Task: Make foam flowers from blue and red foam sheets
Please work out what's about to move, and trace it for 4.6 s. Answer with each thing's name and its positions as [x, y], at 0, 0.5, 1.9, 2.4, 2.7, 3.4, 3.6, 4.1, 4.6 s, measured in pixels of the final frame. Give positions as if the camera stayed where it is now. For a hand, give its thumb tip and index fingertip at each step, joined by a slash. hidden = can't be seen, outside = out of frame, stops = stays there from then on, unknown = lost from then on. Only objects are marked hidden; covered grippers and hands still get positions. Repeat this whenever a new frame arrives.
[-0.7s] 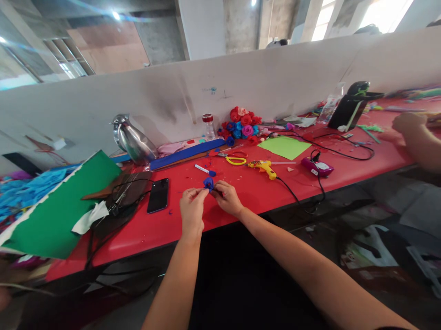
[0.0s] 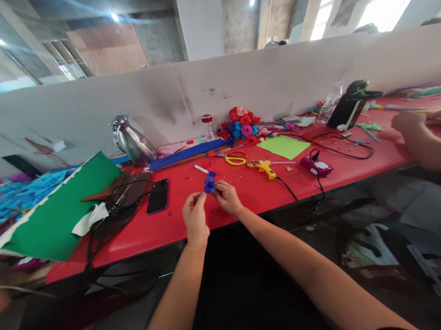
blue foam flower on a stick: [209, 184] [208, 186] [199, 185] [201, 185] [190, 183] [186, 179] [185, 166] [180, 160] [182, 164]
small blue foam petal: [212, 173] [212, 173] [212, 173] [212, 173] [212, 173] [208, 171] [201, 169] [201, 170] [205, 167]
left hand: [206, 192]/[207, 193] [208, 192]/[211, 189] [198, 188]/[200, 188] [199, 189]/[201, 189] [192, 187]/[194, 186] [190, 183]/[192, 185] [191, 171]/[191, 175] [183, 166]/[184, 170] [184, 171]/[181, 166]
right hand: [211, 191]/[215, 197] [210, 192]/[209, 196] [204, 187]/[206, 190] [207, 186]/[208, 190] [214, 195]/[214, 197] [208, 174]/[206, 174] [202, 172]/[200, 171] [203, 171]/[202, 173] [206, 177]/[202, 177]

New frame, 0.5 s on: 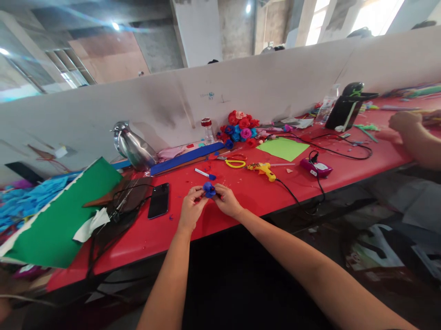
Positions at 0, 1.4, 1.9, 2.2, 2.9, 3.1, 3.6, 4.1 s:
blue foam flower on a stick: [209, 190] [199, 189] [201, 189] [191, 186] [186, 183] [186, 170] [180, 164] [182, 168]
small blue foam petal: [212, 177] [212, 177] [212, 177] [212, 177] [209, 174] [201, 173] [201, 173] [205, 171]
left hand: [209, 196]/[211, 193] [199, 192]/[200, 192] [199, 193]/[202, 193] [192, 191]/[194, 190] [191, 187]/[193, 189] [191, 175]/[192, 179] [183, 170]/[185, 173] [185, 175]/[181, 170]
right hand: [211, 195]/[210, 199] [205, 191]/[206, 194] [207, 190]/[208, 194] [214, 198]/[214, 201] [208, 178]/[206, 177] [203, 175]/[200, 175] [204, 174]/[202, 177] [207, 180]/[202, 181]

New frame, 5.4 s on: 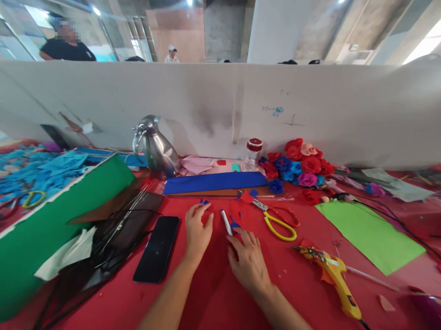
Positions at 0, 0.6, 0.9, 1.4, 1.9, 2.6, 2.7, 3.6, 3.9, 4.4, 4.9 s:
long blue foam strip: [216, 182] [218, 180] [217, 180] [216, 180] [217, 166] [228, 223] [229, 220] [234, 220] [235, 217] [230, 223] [228, 221]
white marker pen: [227, 223] [227, 223] [227, 223] [229, 213] [229, 223] stops
small blue foam petal: [235, 225] [235, 225] [238, 224] [242, 221] [323, 284] [323, 284] [323, 284] [323, 284] [323, 284] [271, 223] hidden
yellow glue gun: [333, 273] [333, 273] [333, 273] [333, 273] [333, 273] [333, 273] [333, 273] [350, 240] [358, 251] stops
left hand: [209, 214]/[210, 205] [179, 185]/[171, 180] unknown
right hand: [234, 247]/[226, 237] [232, 245]/[224, 241] [234, 245]/[226, 243] [237, 240]/[233, 221] [233, 237]/[227, 237] [230, 241]/[231, 223] [231, 251]/[232, 229] [361, 254]/[359, 251] [341, 274]/[337, 267] [275, 230]/[271, 221] [283, 223]/[281, 212]

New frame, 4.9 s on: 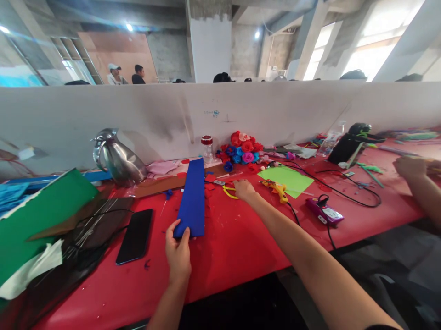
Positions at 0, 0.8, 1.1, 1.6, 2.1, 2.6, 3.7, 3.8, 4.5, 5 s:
long blue foam strip: [193, 197] [190, 185] [185, 162] [186, 143] [216, 207] [221, 212] stops
scissors with yellow and red handles: [227, 188] [234, 195] [241, 192] [261, 225] [266, 245] [247, 276] [223, 265] stops
left hand: [187, 226]/[179, 221] [179, 200]/[173, 199] [181, 159]/[176, 159] [163, 147]/[162, 136] [180, 229]/[171, 217] [183, 241]/[173, 225] [186, 245]/[171, 227] stops
right hand: [237, 192]/[236, 186] [231, 200]/[232, 199] [242, 184]/[235, 195] [267, 219]/[241, 220] [263, 243]/[251, 242] [236, 275]/[244, 302] [210, 260]/[217, 280] [210, 259]/[217, 277] [209, 258]/[213, 271] [206, 258]/[213, 279]

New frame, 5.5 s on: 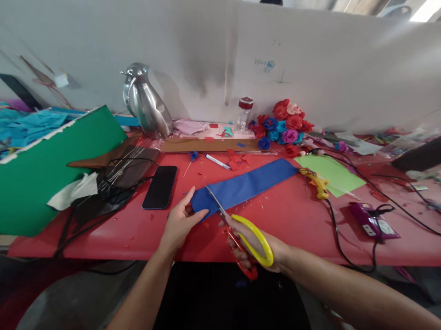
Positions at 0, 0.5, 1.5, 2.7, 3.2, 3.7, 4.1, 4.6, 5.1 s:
scissors with yellow and red handles: [236, 228] [232, 228] [254, 164] [253, 170] [244, 182] stops
small blue foam rectangle: hidden hidden [225, 169] [220, 161] [207, 156] [205, 156] [206, 157] [210, 157] [212, 159]
left hand: [209, 209]/[193, 189] [208, 207]/[192, 188] [226, 172]/[204, 149] [227, 163]/[222, 163] [210, 158]/[207, 156] [207, 158]/[208, 155] [209, 159]/[209, 155] [218, 156]/[213, 155] [217, 158]/[212, 158]
right hand: [223, 213]/[225, 233] [220, 213]/[221, 232] [246, 158]/[245, 157] [240, 166]/[243, 163] [234, 177]/[228, 179] unknown

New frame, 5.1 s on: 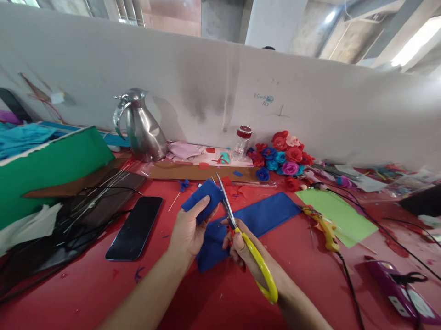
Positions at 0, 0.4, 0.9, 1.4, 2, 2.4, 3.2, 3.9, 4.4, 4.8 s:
scissors with yellow and red handles: [240, 236] [239, 236] [238, 237] [237, 237] [242, 236] [241, 237] [239, 238] [257, 226] [261, 223] [270, 219]
small blue foam rectangle: [203, 199] [202, 200] [201, 200] [200, 199] [202, 201] [201, 201] [199, 199] [207, 202] [230, 218] [241, 211]
left hand: [209, 198]/[204, 197] [207, 198]/[203, 196] [206, 198]/[200, 195] [204, 197]/[198, 194] [208, 200]/[202, 197] [208, 199]/[201, 196] [204, 198]/[196, 194] [214, 203]/[210, 197] [228, 216]/[224, 200] [241, 218]/[237, 215]
right hand: [234, 236]/[222, 227] [233, 236]/[221, 229] [227, 236]/[223, 233] [226, 235]/[222, 232] [232, 235]/[226, 231] [230, 235]/[225, 233] [228, 232]/[223, 234] [255, 207]/[238, 216] [243, 225]/[246, 210] [248, 218]/[258, 205]

